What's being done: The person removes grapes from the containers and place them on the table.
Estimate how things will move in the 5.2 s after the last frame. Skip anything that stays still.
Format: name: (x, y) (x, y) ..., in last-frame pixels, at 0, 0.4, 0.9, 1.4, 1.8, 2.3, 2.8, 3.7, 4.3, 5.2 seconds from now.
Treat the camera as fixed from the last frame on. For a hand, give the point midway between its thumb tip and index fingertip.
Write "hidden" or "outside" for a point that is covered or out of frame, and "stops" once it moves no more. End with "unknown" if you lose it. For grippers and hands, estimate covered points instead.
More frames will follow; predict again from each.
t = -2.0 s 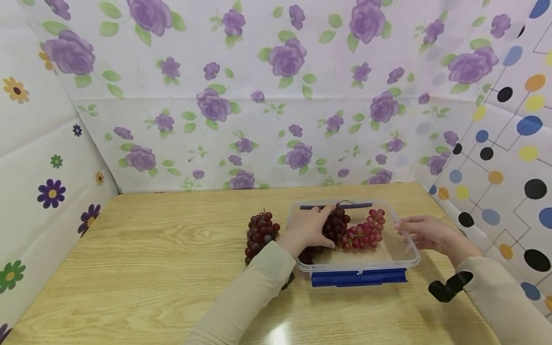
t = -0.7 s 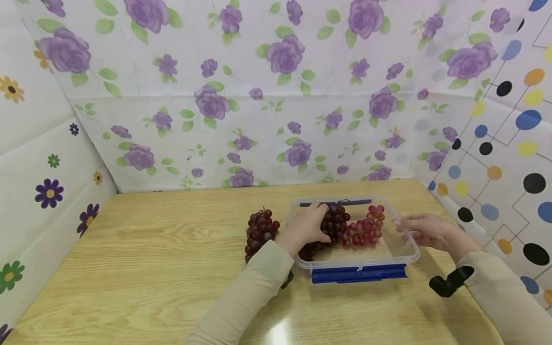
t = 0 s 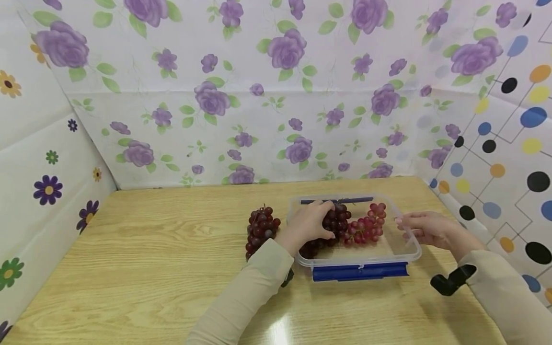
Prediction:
dark red grape bunch: (329, 228) (329, 228) (328, 227) (329, 228) (329, 226) (329, 224) (332, 221) (333, 219) (331, 215) (332, 206)
left hand: (330, 223) (328, 220) (326, 219) (327, 218) (329, 214) (328, 212) (330, 209) (330, 206) (329, 202) (327, 193)

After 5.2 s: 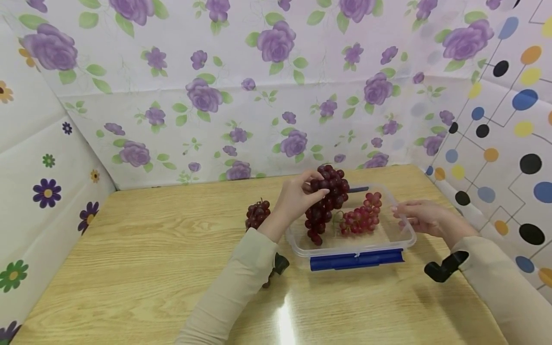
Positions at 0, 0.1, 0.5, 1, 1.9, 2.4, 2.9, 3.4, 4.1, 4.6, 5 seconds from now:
dark red grape bunch: (325, 198) (325, 196) (321, 192) (316, 191) (301, 187) (292, 183) (285, 184) (268, 189) (251, 197) (232, 208) (224, 218)
left hand: (321, 185) (320, 184) (317, 179) (312, 176) (293, 172) (282, 169) (273, 169) (258, 174) (238, 183) (219, 193) (211, 202)

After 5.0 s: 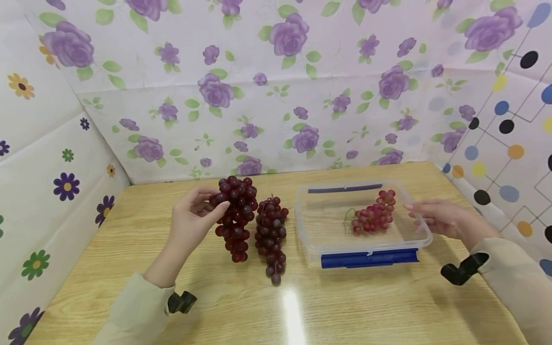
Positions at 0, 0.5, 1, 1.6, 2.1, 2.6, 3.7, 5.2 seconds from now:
dark red grape bunch: (235, 214) (229, 226) (228, 240) (228, 243) (232, 240) (232, 237) (236, 232) (236, 235)
left hand: (223, 198) (216, 210) (217, 222) (218, 225) (219, 224) (221, 220) (226, 215) (224, 214)

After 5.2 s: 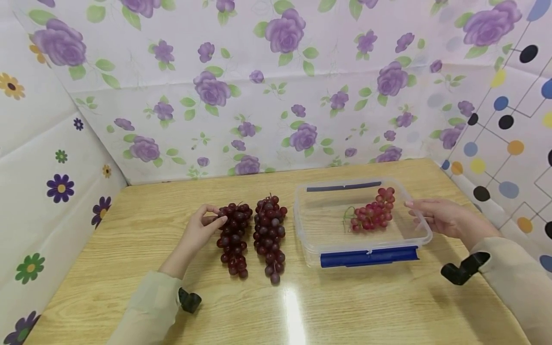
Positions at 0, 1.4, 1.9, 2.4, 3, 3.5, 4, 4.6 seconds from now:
left hand: (221, 214) (214, 206) (221, 199) (237, 192) (267, 186) (283, 187) (302, 188) (322, 192)

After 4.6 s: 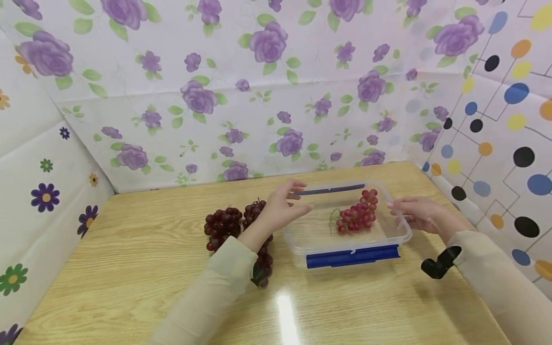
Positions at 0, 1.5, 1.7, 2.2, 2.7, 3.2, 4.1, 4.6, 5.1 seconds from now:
left hand: (306, 195) (337, 201) (342, 202) (345, 205) (350, 210) (350, 200) (365, 177) (370, 178) (366, 186)

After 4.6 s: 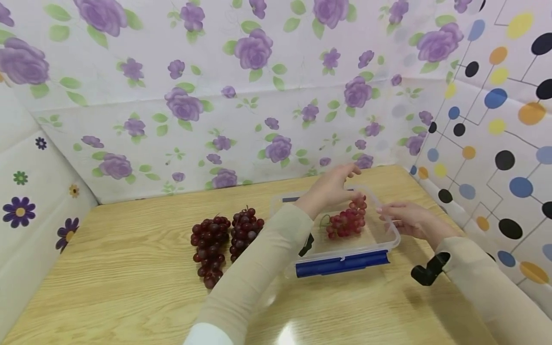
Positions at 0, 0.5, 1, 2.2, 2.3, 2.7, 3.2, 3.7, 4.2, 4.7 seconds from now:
left hand: (357, 183) (355, 190) (352, 204) (345, 217) (344, 218) stops

